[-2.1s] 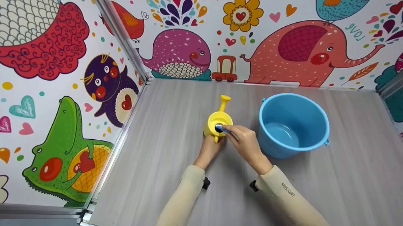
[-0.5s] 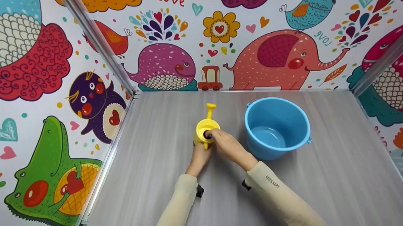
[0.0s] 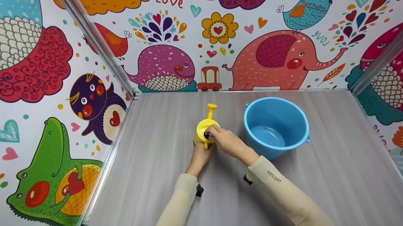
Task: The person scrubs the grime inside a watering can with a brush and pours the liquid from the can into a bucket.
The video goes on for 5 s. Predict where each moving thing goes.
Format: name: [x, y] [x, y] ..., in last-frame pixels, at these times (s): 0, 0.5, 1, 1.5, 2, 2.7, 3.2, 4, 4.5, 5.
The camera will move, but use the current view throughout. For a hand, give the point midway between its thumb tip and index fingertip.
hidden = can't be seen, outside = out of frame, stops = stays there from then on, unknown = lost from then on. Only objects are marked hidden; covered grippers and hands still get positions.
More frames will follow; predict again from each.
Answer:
right hand: [207, 139] [208, 136] [206, 131] [207, 134] [209, 134] [211, 127] [209, 128] [209, 136] [211, 128] [211, 128]

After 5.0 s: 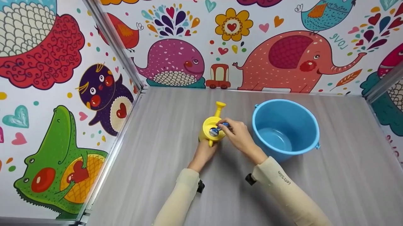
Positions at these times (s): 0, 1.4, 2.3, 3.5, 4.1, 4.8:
right hand: [218, 127] [218, 131] [219, 131] [219, 135] stops

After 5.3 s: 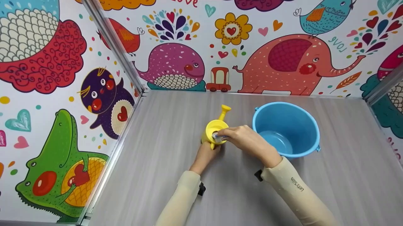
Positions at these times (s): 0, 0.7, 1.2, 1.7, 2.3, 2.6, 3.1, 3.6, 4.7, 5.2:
blue-handled brush: [219, 136] [220, 136] [220, 137] [220, 137] [221, 138] [221, 137] [250, 121] [247, 150] [242, 151] [236, 145]
right hand: [220, 142] [220, 144] [222, 145] [222, 146] [224, 147] [226, 144] [256, 125] [249, 148] [242, 158] [237, 161]

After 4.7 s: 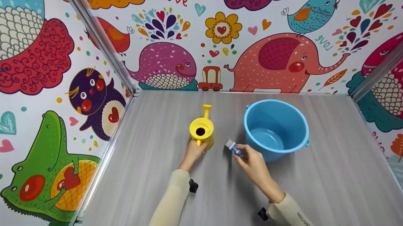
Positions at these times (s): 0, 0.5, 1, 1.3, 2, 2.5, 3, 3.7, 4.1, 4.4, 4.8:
yellow watering can: [202, 131] [202, 131] [202, 131] [202, 131] [202, 131] [202, 131] [202, 130] [208, 126] [223, 107] [240, 91] [255, 84]
blue-handled brush: [234, 149] [228, 143] stops
left hand: [205, 149] [205, 149] [205, 148] [205, 149] [205, 148] [205, 148] [206, 148] [211, 142] [224, 127] [241, 115] [254, 110]
right hand: [234, 155] [230, 159] [225, 159] [222, 156] [267, 126] [301, 133] [297, 134] stops

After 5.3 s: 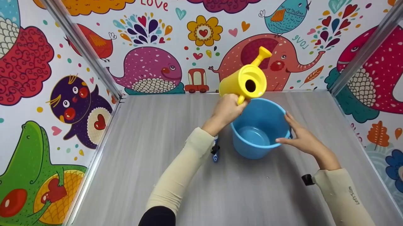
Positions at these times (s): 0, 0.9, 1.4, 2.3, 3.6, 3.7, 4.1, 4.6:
yellow watering can: [244, 83] [251, 85] [253, 82] [256, 79] [257, 75] stops
left hand: [245, 109] [249, 112] [252, 109] [253, 106] [256, 102] stops

